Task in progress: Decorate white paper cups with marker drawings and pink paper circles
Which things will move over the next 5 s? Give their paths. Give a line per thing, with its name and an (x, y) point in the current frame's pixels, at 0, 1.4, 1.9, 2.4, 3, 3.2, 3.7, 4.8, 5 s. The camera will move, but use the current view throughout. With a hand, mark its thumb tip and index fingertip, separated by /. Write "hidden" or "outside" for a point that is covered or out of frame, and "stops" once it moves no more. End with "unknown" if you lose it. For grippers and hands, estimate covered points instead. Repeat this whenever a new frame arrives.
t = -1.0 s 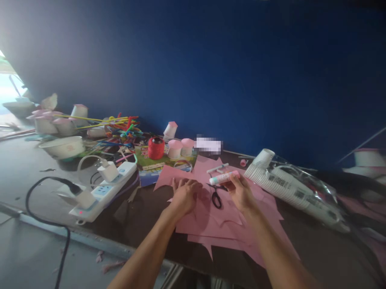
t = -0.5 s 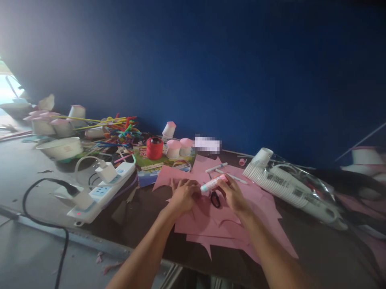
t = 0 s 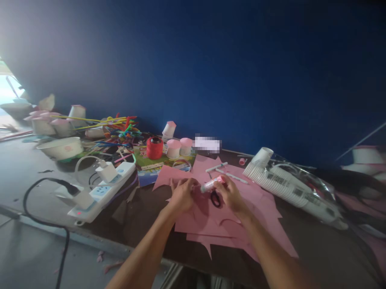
white and pink glue stick: (212, 185) (207, 194) (208, 193) (234, 165) (244, 165) (243, 164) (230, 152) (232, 155) (232, 155)
pink paper circle: (201, 197) (201, 197) (201, 197) (201, 197) (198, 190) (198, 183) (196, 177) (208, 188) (209, 183)
left hand: (190, 192)/(198, 186) (191, 193)/(198, 186) (190, 193)/(198, 186) (188, 186)/(194, 181) (190, 185)/(190, 186) (190, 180)/(192, 183) (189, 179)/(190, 182) (200, 182)/(199, 184) (203, 183)/(200, 183)
right hand: (215, 181)/(214, 182) (211, 188)/(209, 188) (213, 186)/(211, 186) (237, 170)/(239, 164) (237, 171)/(239, 166) (235, 168)/(238, 166) (229, 154)/(231, 154) (214, 182)/(219, 189) (216, 180)/(217, 186)

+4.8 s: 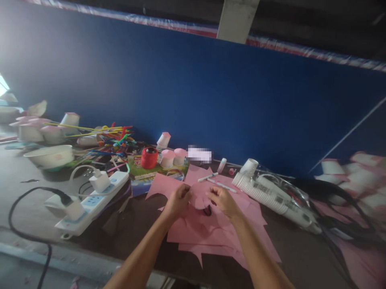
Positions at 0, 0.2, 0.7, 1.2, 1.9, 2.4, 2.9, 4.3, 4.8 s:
left hand: (193, 191)/(192, 194) (196, 192)/(193, 192) (197, 195)/(195, 193) (193, 198)/(193, 201) (195, 195)/(193, 200) (194, 198)/(193, 202) (196, 199)/(195, 204) (196, 195)/(193, 201) (193, 195)/(192, 199)
right hand: (206, 191)/(210, 198) (208, 189)/(209, 195) (206, 190)/(204, 191) (204, 190)/(203, 191) (201, 194)/(200, 200) (202, 193)/(200, 196) (202, 195)/(199, 197) (205, 192)/(206, 199) (216, 188)/(211, 186)

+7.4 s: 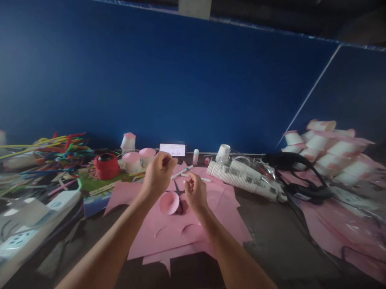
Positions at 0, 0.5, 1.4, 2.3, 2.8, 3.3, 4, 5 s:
pink paper circle: (169, 203) (169, 203) (169, 203) (169, 203) (169, 203) (170, 209) (177, 170) (156, 176)
white paper cup: hidden (210, 167) (204, 162) (170, 187) (140, 179) (148, 182) (150, 184) (152, 186)
left hand: (175, 161)/(172, 166) (210, 164)/(208, 167) (202, 157)/(199, 161) (157, 186)/(162, 178) (146, 184)/(143, 173) (152, 188)/(147, 176) (153, 194)/(150, 178) (156, 195)/(151, 178)
right hand: (187, 181)/(187, 174) (189, 184)/(185, 183) (191, 181)/(187, 182) (172, 193)/(173, 181) (178, 189)/(178, 183) (176, 199)/(171, 192) (186, 166)/(189, 169) (184, 183)/(185, 189)

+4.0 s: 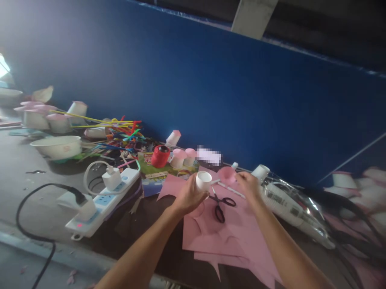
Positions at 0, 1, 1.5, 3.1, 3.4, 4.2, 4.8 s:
pink paper circle: (227, 176) (206, 177) stops
white paper cup: (203, 182) (204, 184) (207, 189) (200, 185) (212, 198) (228, 231) (220, 209)
white marker with pink tip: (230, 189) (230, 189) (226, 187) (219, 196) (231, 190) (226, 190) (239, 187)
left hand: (206, 193)/(203, 176) (208, 194)/(203, 177) (210, 198)/(206, 182) (195, 174)/(205, 176) (206, 187)/(214, 192) (227, 221)/(226, 218) (216, 201)/(221, 197)
right hand: (235, 175)/(234, 178) (230, 190)/(228, 197) (232, 187)/(227, 185) (224, 200)/(221, 187) (235, 189)/(228, 189) (228, 191)/(220, 201) (256, 181)/(248, 182)

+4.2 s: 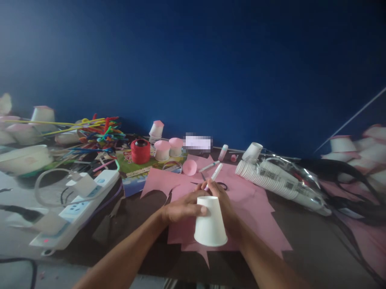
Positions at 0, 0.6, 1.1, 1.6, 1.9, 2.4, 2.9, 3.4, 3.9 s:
white paper cup: (210, 222) (202, 199) (201, 191) (194, 186) (196, 190) stops
white marker with pink tip: (214, 177) (230, 171) (229, 188) (231, 192) (226, 194) (222, 198) (222, 199) (221, 198) (224, 197)
left hand: (208, 212)/(210, 208) (196, 193)/(204, 186) (193, 186)/(198, 175) (188, 175)/(197, 175) (196, 187)/(202, 178) (200, 194)/(204, 183) (201, 196)/(205, 181) stops
right hand: (209, 179)/(203, 190) (242, 163)/(233, 165) (214, 183)/(215, 169) (222, 185)/(218, 170) (215, 186)/(211, 181) (210, 192)/(205, 186) (210, 191)/(206, 186) (210, 190)/(205, 185) (214, 189)/(209, 185)

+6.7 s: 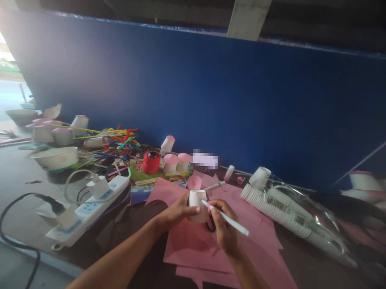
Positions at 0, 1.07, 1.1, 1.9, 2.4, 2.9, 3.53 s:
white marker with pink tip: (226, 218) (230, 212) (230, 213) (229, 209) (227, 213) (223, 218) (227, 218)
right hand: (214, 208)/(210, 206) (219, 203)/(214, 203) (219, 203)/(214, 203) (219, 202)/(216, 197) (216, 204)/(213, 199) (211, 210)/(208, 203) (214, 208)/(211, 205)

